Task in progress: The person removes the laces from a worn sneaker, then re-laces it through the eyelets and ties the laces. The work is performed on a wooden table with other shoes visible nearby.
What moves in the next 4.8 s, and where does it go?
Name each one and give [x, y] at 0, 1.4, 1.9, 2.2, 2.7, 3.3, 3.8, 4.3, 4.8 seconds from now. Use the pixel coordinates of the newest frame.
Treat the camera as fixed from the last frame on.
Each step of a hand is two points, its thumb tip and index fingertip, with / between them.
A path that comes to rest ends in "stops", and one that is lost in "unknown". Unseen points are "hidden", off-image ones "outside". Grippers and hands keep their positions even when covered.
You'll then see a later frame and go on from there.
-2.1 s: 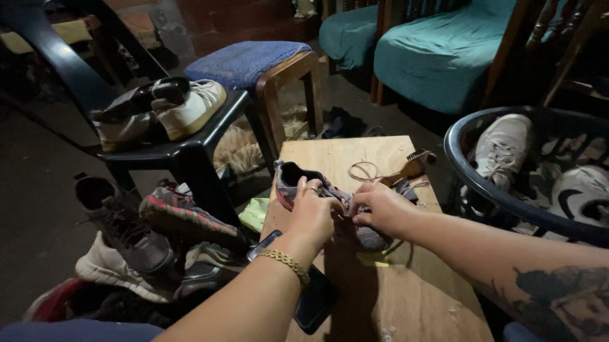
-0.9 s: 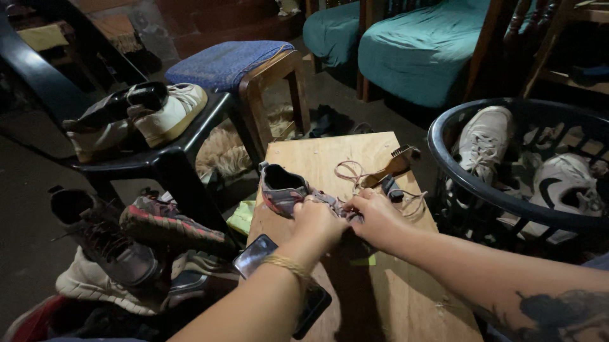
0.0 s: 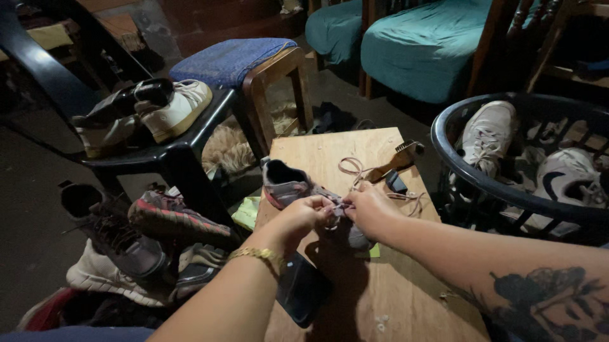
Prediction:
gray and pink sneaker: [319, 201] [325, 208] [329, 208] [332, 208] [326, 207] stops
pink shoelace: [354, 195] [353, 187] [349, 194] [367, 204] [356, 205] [375, 207] [371, 220] [378, 215] [374, 228]
left hand: [332, 210]/[334, 213] [337, 198]/[342, 196] [343, 194]/[338, 194] [341, 194]/[339, 193] [342, 195]/[338, 194] [342, 195]/[335, 194] [344, 197]/[338, 194] [347, 202]/[343, 197] [339, 198]/[332, 198]
right hand: [347, 215]/[347, 203] [356, 210]/[364, 208] [360, 211]/[364, 212] [385, 214]/[387, 217] [355, 206]/[366, 206] [382, 204]/[394, 208] [356, 206]/[364, 203] [365, 206]/[380, 207] [352, 210]/[360, 207]

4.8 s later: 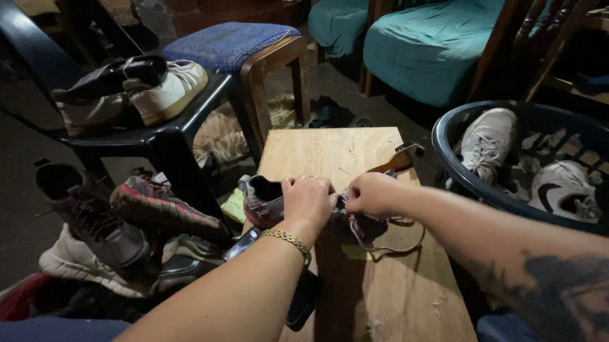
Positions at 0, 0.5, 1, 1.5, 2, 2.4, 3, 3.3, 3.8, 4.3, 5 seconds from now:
pink shoelace: [371, 230] [380, 218] [370, 222] [381, 238] [377, 231] [382, 234] [367, 223] [370, 234] [359, 226] [362, 232] [378, 238]
left hand: [337, 197]/[330, 197] [340, 194]/[333, 193] [342, 193]/[334, 193] [351, 201]/[346, 198] [339, 199]/[341, 196] [350, 207]/[340, 200] [335, 207]/[336, 208] [335, 213]/[334, 208] [338, 214]/[335, 199] [340, 216]/[339, 214] [334, 212]/[332, 204]
right hand: [350, 210]/[357, 207] [367, 203]/[383, 205] [360, 210]/[370, 208] [360, 215]/[361, 209] [354, 214]/[356, 218] [360, 205]/[362, 197] [356, 200]/[357, 193] [350, 209]/[352, 203] [348, 205]/[355, 204] [348, 204]/[355, 206] [343, 197]/[347, 198]

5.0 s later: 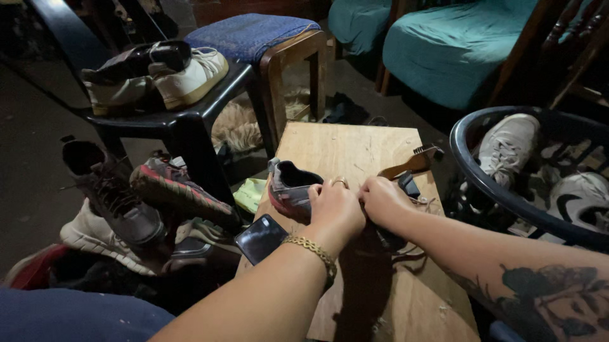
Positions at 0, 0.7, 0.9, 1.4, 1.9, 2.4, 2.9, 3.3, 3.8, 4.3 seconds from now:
gray and pink sneaker: [336, 204] [340, 207] [339, 208] [344, 208] [346, 210] [346, 210] [351, 215] [347, 216] stops
pink shoelace: [395, 237] [385, 237] [384, 239] [377, 221] [377, 219] [379, 206] [385, 206] [380, 197] [385, 205] [387, 207]
left hand: [354, 207]/[352, 200] [357, 210]/[350, 201] [352, 209]/[350, 205] [361, 210]/[365, 208] [359, 201]/[355, 199] [362, 200]/[359, 199] [378, 184]/[369, 180] [328, 123]/[329, 123] [317, 137]/[316, 134] [354, 201]/[366, 190]
right hand: [362, 194]/[365, 195] [368, 212]/[372, 205] [367, 212]/[372, 206] [369, 203]/[375, 202] [373, 202]/[375, 203] [373, 180]/[370, 185] [376, 169]/[374, 174] [393, 199]/[380, 193] [402, 207]/[400, 202] [413, 195]/[417, 205]

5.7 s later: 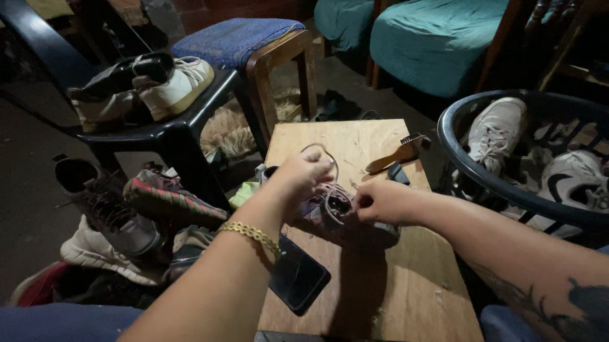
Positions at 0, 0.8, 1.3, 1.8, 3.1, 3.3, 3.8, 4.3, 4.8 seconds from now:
pink shoelace: [331, 185] [334, 195] [344, 174] [324, 169] [348, 164] [350, 126] [330, 180] [324, 161] [324, 161]
left hand: [332, 163]/[328, 158] [341, 218]/[342, 207] [337, 179]/[343, 193] [300, 111]/[312, 119] [315, 164]/[324, 154] [317, 199]/[308, 187] [309, 211]/[301, 199] [321, 191]/[307, 179] [325, 185]/[323, 177]
right hand: [358, 215]/[358, 210] [343, 209]/[347, 211] [351, 160]/[345, 158] [353, 207]/[347, 213] [362, 146]/[365, 152] [367, 87]/[363, 91] [348, 192]/[350, 194] [367, 165]/[348, 135] [395, 188]/[397, 164]

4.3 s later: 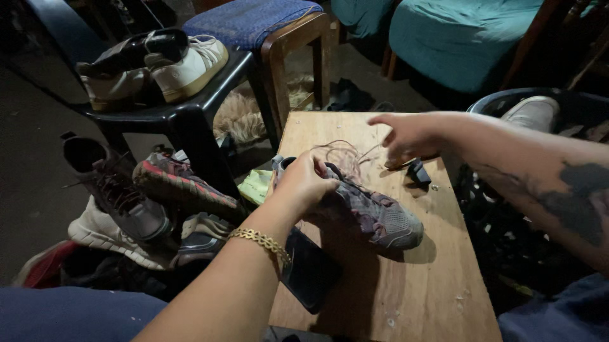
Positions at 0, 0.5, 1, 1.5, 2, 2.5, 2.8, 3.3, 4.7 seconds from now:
gray and pink sneaker: [350, 207] [348, 205] [373, 197] [368, 192] [360, 188] [364, 190] [365, 193] [366, 199] [362, 182]
small dark brush: [418, 174] [415, 169] [419, 135] [378, 159] [407, 182] [447, 155] [410, 177] [438, 161] [466, 150]
left hand: [337, 186]/[322, 172] [341, 179]/[338, 171] [361, 172]/[361, 154] [356, 167]/[346, 138] [350, 167]/[340, 142] [347, 176]/[345, 141] [344, 194]/[344, 142] [349, 157]/[352, 163] [348, 164]/[332, 146]
right hand: [386, 160]/[367, 127] [412, 185]/[416, 160] [407, 142]/[415, 130] [386, 170]/[394, 157] [394, 193]/[403, 174] [430, 179]/[445, 170] [410, 186]/[416, 178] [426, 158]/[438, 165] [434, 160]/[447, 150]

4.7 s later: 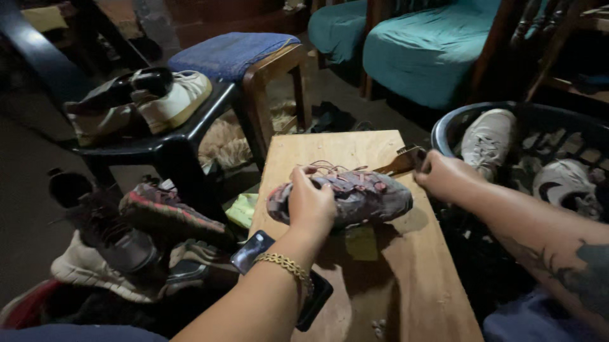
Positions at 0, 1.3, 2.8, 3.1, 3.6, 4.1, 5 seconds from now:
small dark brush: [423, 165] [383, 171] [370, 169] [346, 175] [384, 164] [411, 163] [385, 158]
left hand: [327, 184]/[311, 169] [327, 185]/[297, 152] [326, 167]/[327, 156] [323, 167]/[323, 157] [316, 166]/[319, 146] [315, 179]/[297, 137] [318, 173]/[315, 138]
right hand: [404, 175]/[416, 165] [377, 168]/[387, 163] [370, 176]/[379, 166] [360, 174]/[368, 158] [379, 171]/[388, 162] [402, 165]/[412, 158] [383, 157]/[392, 156]

